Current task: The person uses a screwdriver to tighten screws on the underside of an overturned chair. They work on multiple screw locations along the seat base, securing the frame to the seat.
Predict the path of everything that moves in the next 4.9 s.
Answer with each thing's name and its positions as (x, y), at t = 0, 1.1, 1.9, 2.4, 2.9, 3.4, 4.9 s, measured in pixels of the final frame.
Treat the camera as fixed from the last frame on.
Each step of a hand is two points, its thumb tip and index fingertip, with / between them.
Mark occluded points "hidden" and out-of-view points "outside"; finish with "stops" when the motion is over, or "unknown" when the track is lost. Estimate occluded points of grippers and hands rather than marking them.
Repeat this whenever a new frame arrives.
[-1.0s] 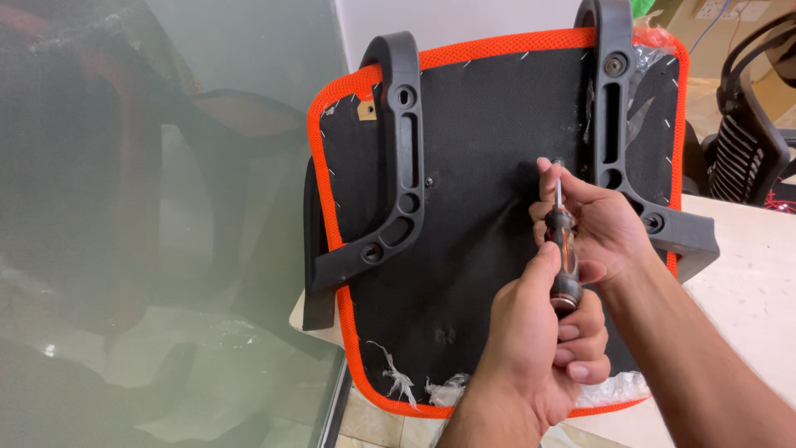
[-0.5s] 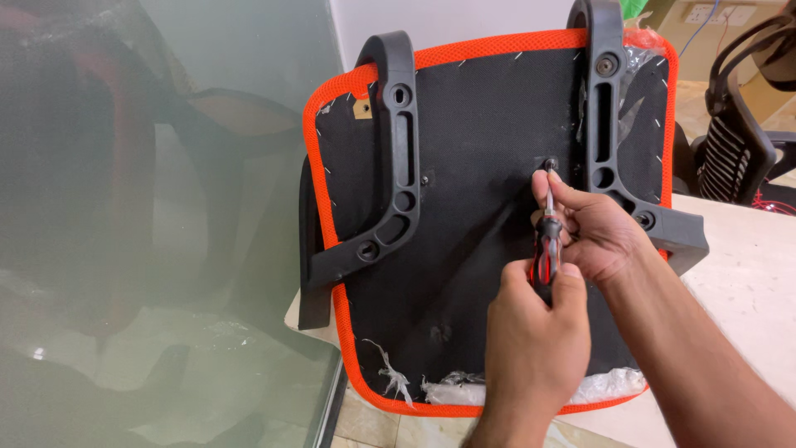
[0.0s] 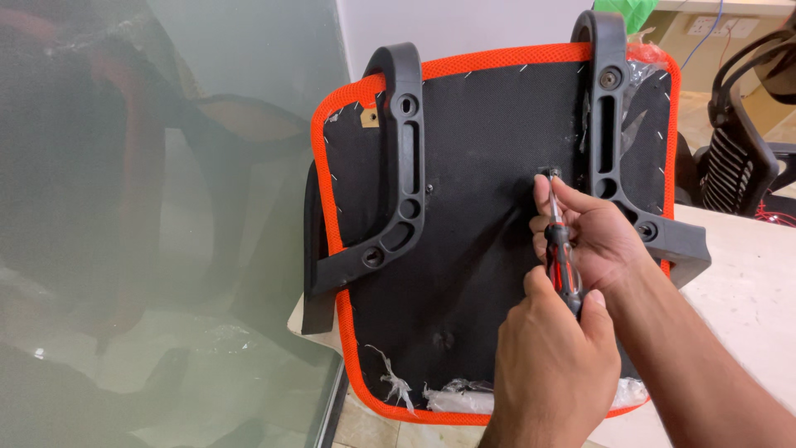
red and black screwdriver: (560, 253) (562, 250) (568, 230) (572, 234) (574, 239) (576, 246) (569, 251)
left hand: (599, 294)/(560, 294) (603, 305)/(554, 296) (562, 234)/(601, 263) (600, 282)/(564, 244) (626, 270)/(555, 275) (618, 291)/(578, 325) (564, 260)/(598, 306)
right hand: (554, 177)/(542, 187) (556, 178)/(539, 169) (561, 175)/(539, 169) (563, 181)/(561, 185) (565, 179)/(558, 181) (561, 177)/(555, 178) (565, 186)/(559, 205)

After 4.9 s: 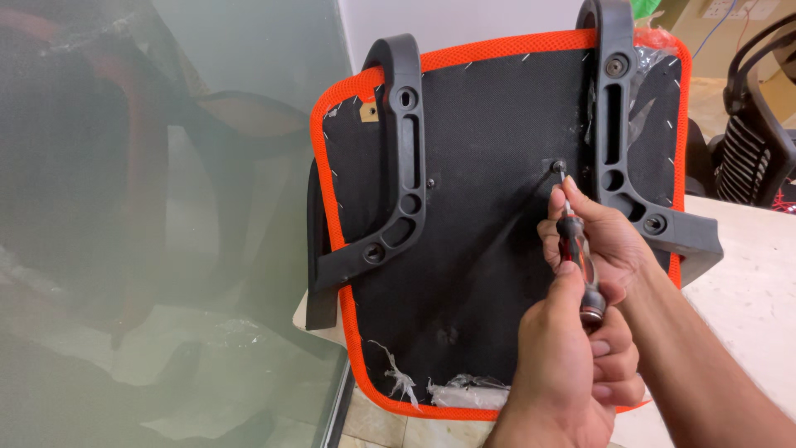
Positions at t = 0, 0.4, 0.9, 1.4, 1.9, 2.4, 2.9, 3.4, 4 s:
red and black screwdriver: (575, 246) (570, 250) (570, 247) (562, 261) (632, 324) (628, 314) (622, 322) (597, 333) (569, 347)
left hand: (568, 257)/(603, 304) (603, 278)/(605, 314) (595, 279)/(606, 308) (582, 300)/(586, 334) (660, 387)/(622, 396) (658, 370)/(630, 382) (656, 375)/(628, 388) (630, 384)/(610, 396) (595, 396)/(575, 413)
right hand: (571, 178)/(565, 198) (569, 176)/(567, 202) (568, 182)/(558, 193) (580, 189)/(549, 203) (640, 248)/(607, 243) (662, 282)/(634, 264) (651, 260)/(655, 250) (647, 223)/(653, 221) (609, 264)/(632, 224)

